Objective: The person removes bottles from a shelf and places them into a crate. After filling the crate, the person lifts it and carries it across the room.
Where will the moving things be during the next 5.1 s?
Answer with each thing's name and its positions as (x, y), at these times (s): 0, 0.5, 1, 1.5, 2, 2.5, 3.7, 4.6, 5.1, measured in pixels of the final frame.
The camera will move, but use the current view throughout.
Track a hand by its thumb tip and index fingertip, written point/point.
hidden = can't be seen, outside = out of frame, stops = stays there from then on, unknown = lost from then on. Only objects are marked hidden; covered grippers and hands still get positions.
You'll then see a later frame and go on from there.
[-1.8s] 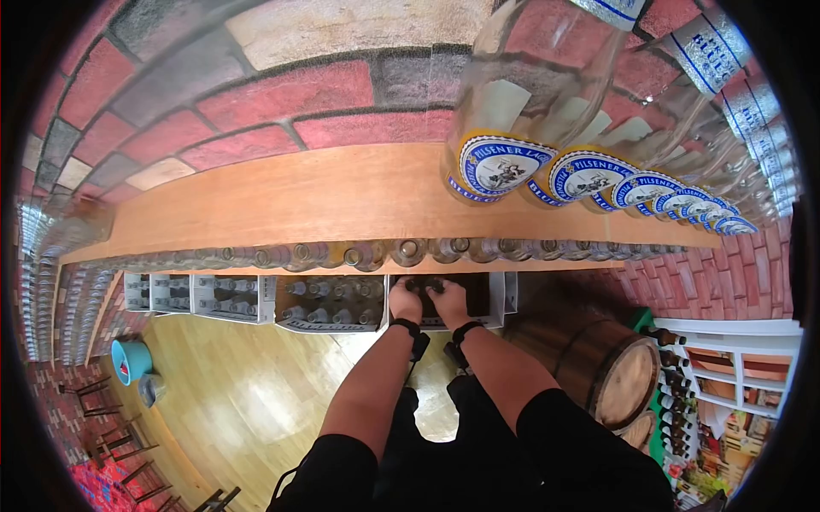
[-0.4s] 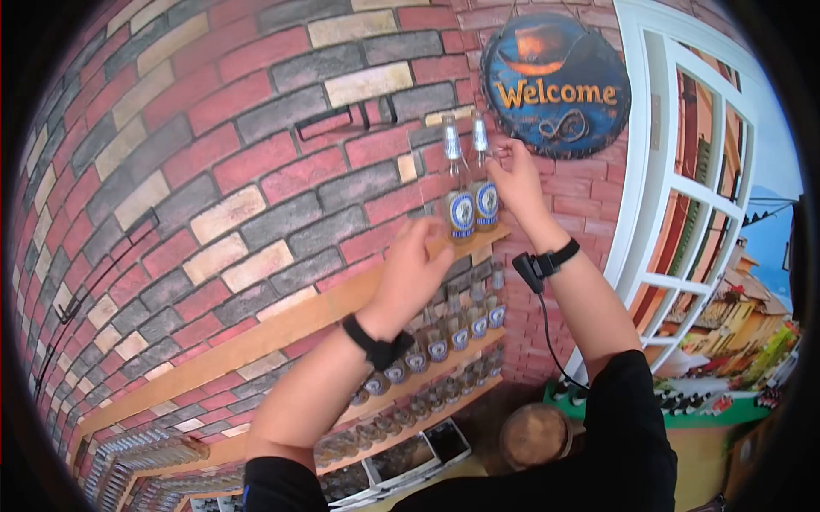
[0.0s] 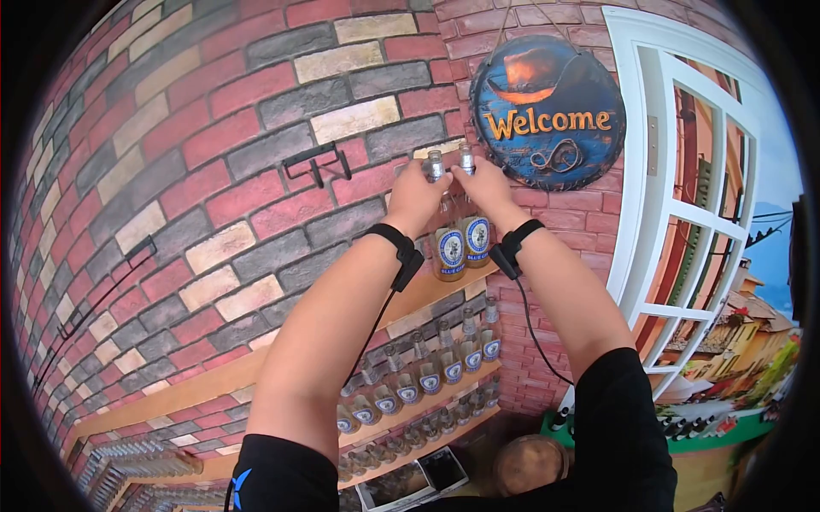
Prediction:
clear bottle with blue label: (445, 230) (450, 235) (362, 448) (361, 495) (379, 483) (395, 478) hidden hidden hidden
clear bottle with blue label: (473, 220) (487, 219) (457, 438) (397, 478) (407, 474) (415, 474) hidden hidden hidden
left hand: (448, 174)/(428, 169) (459, 194)/(444, 194) (382, 459)/(378, 446) (371, 498)/(366, 490) (389, 487)/(382, 481) (400, 479)/(396, 473) (397, 483)/(393, 481) (298, 404)/(282, 396) (296, 402)/(291, 400)
right hand: (455, 168)/(470, 163) (478, 179)/(493, 181) (451, 420)/(456, 417) (388, 480)/(391, 475) (399, 478)/(401, 471) (406, 475)/(410, 469) (405, 485)/(403, 485) (306, 401)/(318, 380) (303, 398)/(312, 387)

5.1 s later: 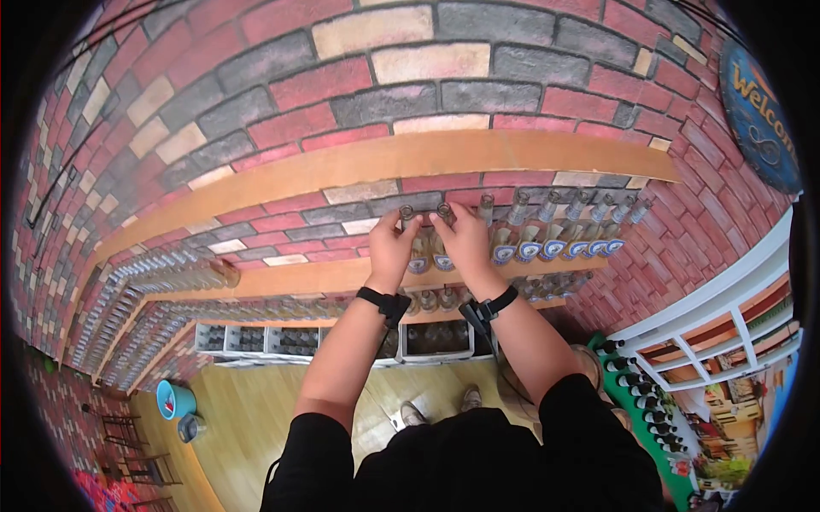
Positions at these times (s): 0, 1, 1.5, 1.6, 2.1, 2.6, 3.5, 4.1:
clear bottle with blue label: (415, 243) (406, 342) (410, 340) (410, 339) (408, 341) (412, 346) (414, 353) hidden
clear bottle with blue label: (443, 241) (443, 335) (437, 339) (435, 339) (431, 341) (432, 345) (431, 354) hidden
left hand: (420, 219)/(411, 215) (409, 340)/(404, 331) (414, 336)/(408, 328) (413, 333)/(407, 326) (412, 336)/(407, 329) (416, 344)/(410, 336) (416, 348)/(412, 343) (413, 358)/(410, 346)
right hand: (434, 216)/(447, 206) (437, 330)/(442, 321) (431, 334)/(436, 327) (429, 334)/(434, 327) (425, 337)/(430, 331) (425, 339)/(429, 334) (425, 351)/(429, 346) (433, 356)/(434, 348)

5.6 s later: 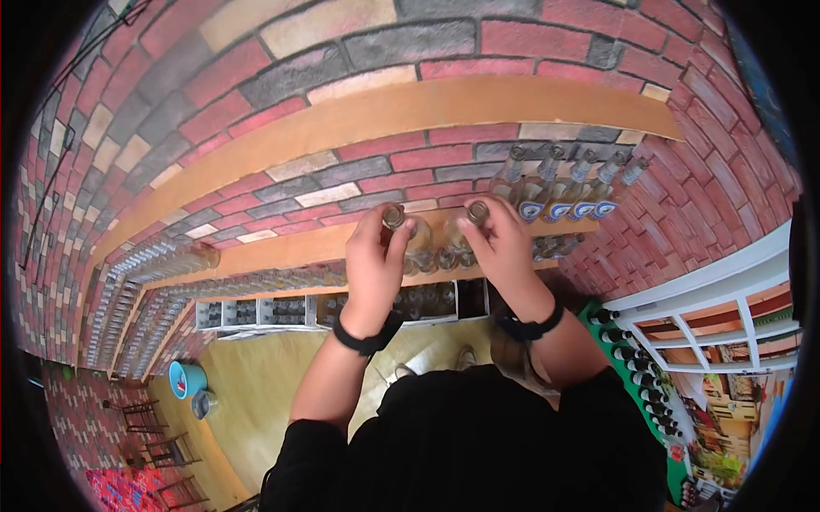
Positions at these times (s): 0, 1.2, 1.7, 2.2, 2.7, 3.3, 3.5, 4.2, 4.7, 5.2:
clear bottle with blue label: (407, 230) (424, 306) (428, 309) (431, 315) hidden hidden hidden hidden hidden hidden
clear bottle with blue label: (466, 225) (446, 305) (447, 308) (449, 314) hidden hidden hidden hidden hidden hidden
left hand: (410, 223)/(399, 211) (422, 306)/(418, 296) (427, 307)/(423, 298) (431, 314)/(428, 308) (403, 342)/(405, 331) (366, 337)/(367, 330) (344, 348)/(347, 341) (319, 402)/(317, 403) (317, 373)/(321, 376) (322, 408)/(321, 412)
right hand: (462, 222)/(473, 204) (440, 304)/(444, 295) (441, 306)/(444, 299) (443, 311)/(445, 309) (464, 336)/(463, 327) (463, 344)/(465, 336) (460, 354)/(464, 348) (482, 415)/(481, 422) (474, 395)/(470, 401) (479, 421)/(481, 425)

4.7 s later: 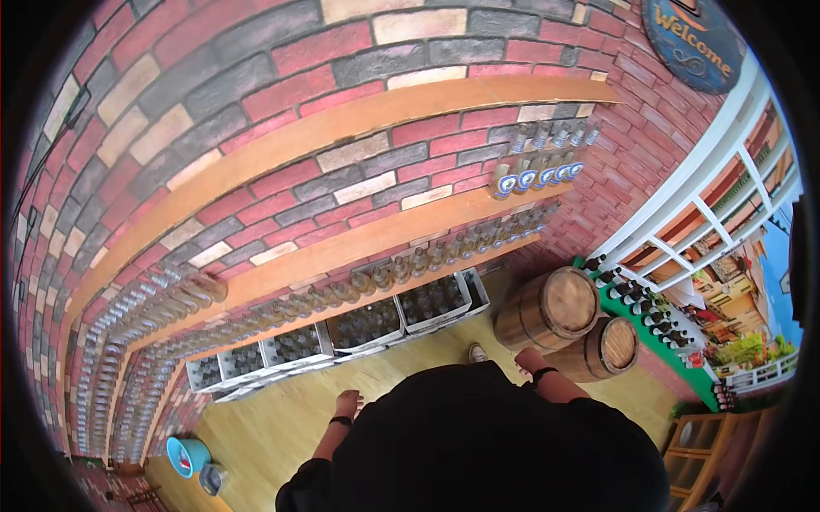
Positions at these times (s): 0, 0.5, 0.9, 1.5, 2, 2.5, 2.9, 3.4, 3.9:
white cardboard bottle crate: (432, 301) (432, 301) (432, 301) (432, 301) (433, 300) (440, 300) (441, 304) (451, 325) (449, 361)
left hand: (358, 392)/(362, 395) (368, 431)/(367, 438) (376, 411)/(378, 416) (406, 326)/(408, 333) (407, 323)/(408, 333) (413, 314)/(409, 322) (411, 312)/(406, 323) (421, 338)/(416, 351) (423, 375)/(419, 386)
right hand: (517, 359)/(516, 366) (529, 382)/(533, 383) (510, 359)/(511, 365) (467, 293)/(471, 294) (465, 292)/(472, 301) (472, 290)/(481, 293) (471, 289)/(478, 289) (487, 316)/(493, 321) (479, 351)/(487, 355)

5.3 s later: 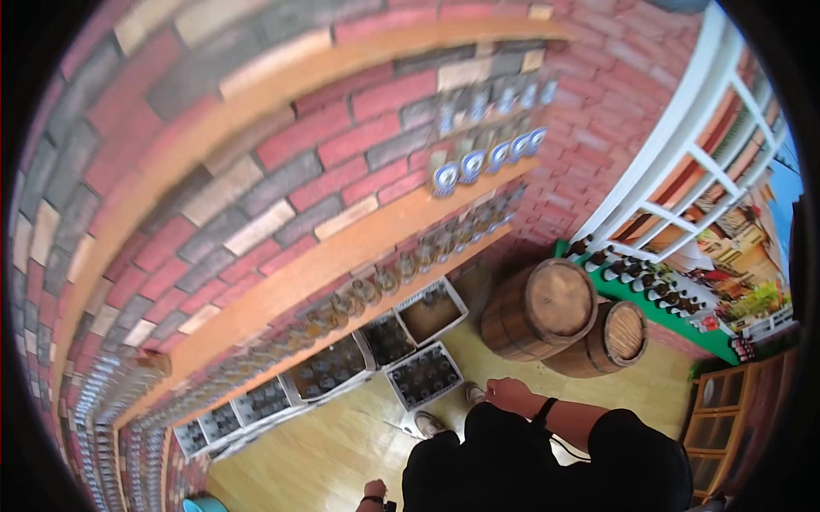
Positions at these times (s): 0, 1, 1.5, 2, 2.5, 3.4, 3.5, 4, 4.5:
clear bottle with blue label: (445, 154) (437, 156) (433, 198) (431, 338) (405, 315) hidden hidden hidden hidden
clear bottle with blue label: (475, 141) (469, 143) (493, 169) (449, 317) (428, 308) hidden hidden hidden hidden
left hand: (387, 486)/(386, 489) (460, 110)/(447, 88) (464, 170)/(451, 153) (431, 330)/(427, 318) (411, 314)/(409, 309) (401, 310)/(399, 306) (402, 314)/(400, 308) (455, 374)/(452, 374) (518, 133)/(504, 110)
right hand: (487, 394)/(491, 392) (477, 96)/(474, 78) (515, 133)/(514, 115) (450, 304)/(450, 294) (426, 307)/(427, 305) (415, 300)/(412, 294) (416, 304)/(411, 298) (439, 340)/(437, 336) (560, 92)/(562, 80)

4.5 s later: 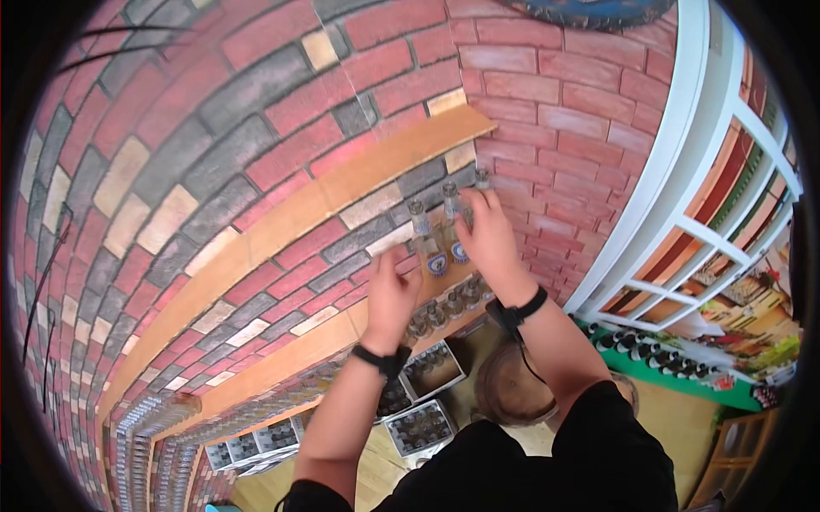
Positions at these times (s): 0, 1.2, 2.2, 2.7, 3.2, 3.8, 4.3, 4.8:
clear bottle with blue label: (429, 243) (404, 404) (415, 380) (412, 380) hidden hidden hidden hidden
clear bottle with blue label: (455, 228) (436, 366) (433, 373) (426, 375) hidden hidden hidden hidden
clear bottle with blue label: (482, 189) (482, 189) (482, 189) (482, 189) (482, 189) (482, 189) (485, 212) (469, 256)
clear bottle with blue label: hidden hidden hidden hidden hidden (507, 286) (492, 276) (499, 281)
left hand: (415, 270)/(400, 248) (398, 405)/(391, 392) (415, 382)/(413, 378) (412, 382)/(410, 379) (420, 413)/(416, 402) (480, 260)/(469, 241) (498, 186)/(484, 184) (487, 248)/(477, 235)
right hand: (462, 215)/(465, 197) (419, 355)/(420, 342) (429, 377)/(429, 372) (421, 376)/(420, 371) (428, 391)/(432, 384) (501, 290)/(511, 277) (484, 273)/(490, 263) (494, 278)/(499, 276)

